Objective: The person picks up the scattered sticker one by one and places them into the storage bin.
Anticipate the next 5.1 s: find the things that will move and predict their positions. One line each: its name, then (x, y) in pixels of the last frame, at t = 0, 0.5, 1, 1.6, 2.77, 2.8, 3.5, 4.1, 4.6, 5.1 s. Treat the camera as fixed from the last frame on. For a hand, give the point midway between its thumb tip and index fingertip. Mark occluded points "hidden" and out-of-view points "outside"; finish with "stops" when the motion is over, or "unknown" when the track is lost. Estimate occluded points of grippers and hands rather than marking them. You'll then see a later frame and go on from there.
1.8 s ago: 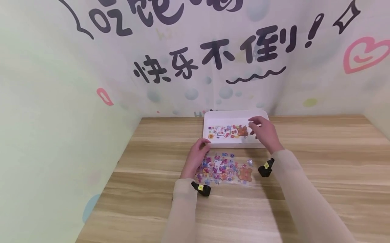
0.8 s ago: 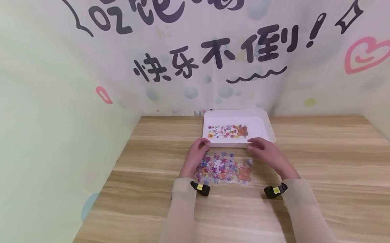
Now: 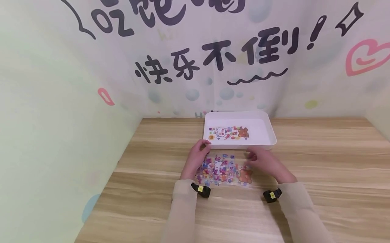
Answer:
clear sticker sheet with brown bear and white bunny: (229, 170) (229, 170) (229, 168) (227, 167) (229, 165) (230, 165) (233, 164) (241, 162) (253, 161) (264, 156)
right hand: (244, 157) (244, 167) (244, 166) (245, 172) (246, 164) (246, 164) (249, 159) (256, 157) (268, 151) (283, 147)

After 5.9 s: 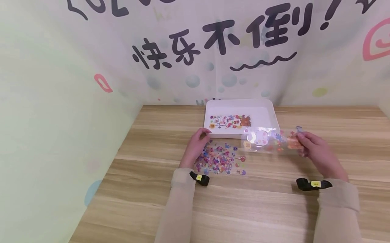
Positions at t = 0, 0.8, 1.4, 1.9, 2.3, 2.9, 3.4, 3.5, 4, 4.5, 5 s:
clear sticker sheet with brown bear and white bunny: (273, 140) (259, 132) (251, 128) (244, 119) (242, 114) (235, 116) (232, 119) (232, 119) (231, 120) stops
right hand: (294, 137) (281, 133) (272, 124) (264, 115) (261, 111) (251, 114) (249, 114) (248, 115) (245, 119) (245, 122) (245, 122)

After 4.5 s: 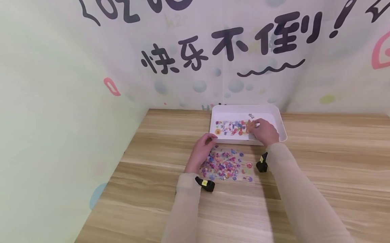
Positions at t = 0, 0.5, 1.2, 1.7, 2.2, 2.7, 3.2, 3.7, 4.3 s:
right hand: (251, 127) (252, 128) (254, 126) (254, 124) (253, 125) (251, 123) (253, 121) (254, 129) (252, 143)

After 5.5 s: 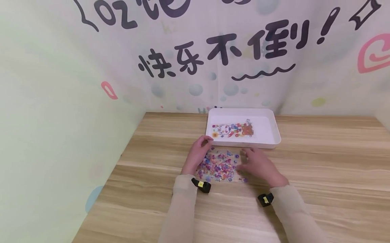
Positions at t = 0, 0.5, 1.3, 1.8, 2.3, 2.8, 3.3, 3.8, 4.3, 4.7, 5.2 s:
clear sheet of small purple and blue stickers: (219, 165) (220, 164) (218, 166) (221, 166) (226, 164) (233, 160) (237, 142) (238, 128) (237, 122) (234, 120) (231, 120)
right hand: (239, 158) (237, 164) (232, 161) (235, 158) (239, 155) (246, 146) (255, 136) (257, 133) (252, 128) (247, 124) (243, 122)

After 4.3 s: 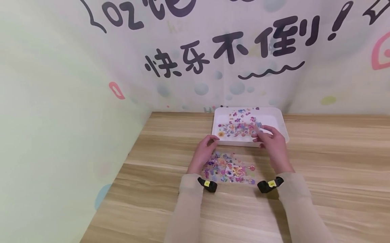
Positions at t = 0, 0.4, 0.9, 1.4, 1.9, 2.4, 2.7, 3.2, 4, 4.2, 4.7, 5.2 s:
clear sheet of small purple and blue stickers: (244, 122) (240, 119) (237, 119) (235, 119) (234, 121) (233, 123) (232, 124) (231, 126) stops
right hand: (259, 128) (254, 123) (249, 121) (247, 121) (245, 124) (243, 126) (242, 128) (241, 131) stops

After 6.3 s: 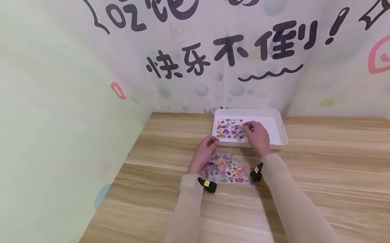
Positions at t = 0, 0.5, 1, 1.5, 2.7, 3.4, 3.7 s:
right hand: (242, 126) (242, 128) (241, 142) (241, 156) (243, 165) (239, 163) (235, 162)

